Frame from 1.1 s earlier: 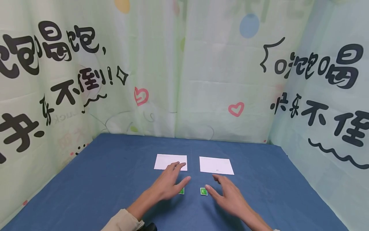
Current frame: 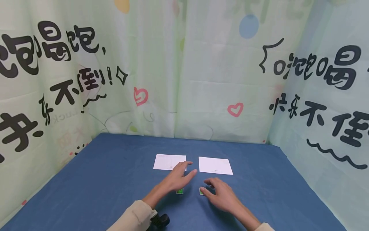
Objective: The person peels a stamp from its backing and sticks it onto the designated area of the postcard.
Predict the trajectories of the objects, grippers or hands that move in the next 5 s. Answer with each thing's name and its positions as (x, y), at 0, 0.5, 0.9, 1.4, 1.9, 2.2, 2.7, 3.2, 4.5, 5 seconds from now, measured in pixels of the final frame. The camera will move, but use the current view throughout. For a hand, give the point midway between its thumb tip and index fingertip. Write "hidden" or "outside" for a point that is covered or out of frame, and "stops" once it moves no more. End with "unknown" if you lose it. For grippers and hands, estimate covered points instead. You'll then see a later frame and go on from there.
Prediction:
left hand: (199, 165) (200, 164) (202, 163) (203, 163) (203, 162) (204, 162) (205, 163) (204, 166) (205, 168) (205, 170)

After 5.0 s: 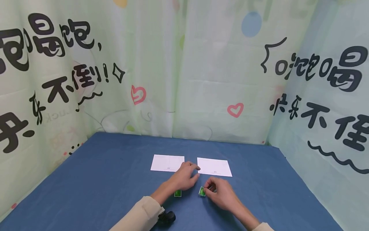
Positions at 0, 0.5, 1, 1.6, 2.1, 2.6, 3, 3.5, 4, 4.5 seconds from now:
green postage stamp: (202, 192) (204, 184) (204, 181) (207, 175) (204, 179) (200, 179) (198, 182) (197, 184) (196, 186) (196, 187)
left hand: (204, 171) (204, 175) (205, 177) (205, 180) (207, 179) (205, 180) (203, 182) (202, 184) stops
right hand: (209, 188) (210, 181) (212, 178) (215, 175) (211, 178) (205, 182) (203, 185) (202, 186) (204, 187) (206, 187)

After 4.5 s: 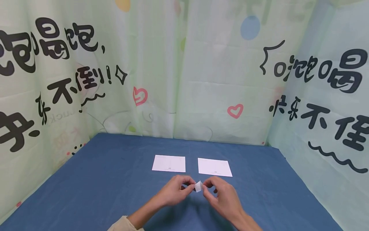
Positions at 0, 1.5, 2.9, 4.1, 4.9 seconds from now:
green postage stamp: (197, 187) (196, 186) (203, 187) (221, 174) (225, 170)
white stamp backing paper: (199, 187) (199, 198) stops
left hand: (201, 186) (199, 185) (200, 185) (198, 176) (199, 171)
right hand: (207, 186) (203, 190) (210, 187) (228, 174) (232, 171)

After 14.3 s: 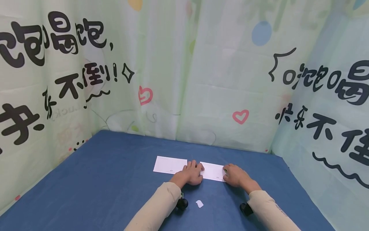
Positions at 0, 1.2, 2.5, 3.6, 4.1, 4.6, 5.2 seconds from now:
left hand: (207, 172) (207, 172) (208, 172) (207, 172) (206, 170) (203, 171) (198, 171)
right hand: (228, 172) (228, 174) (228, 174) (231, 171) (226, 171) (218, 174) (208, 179)

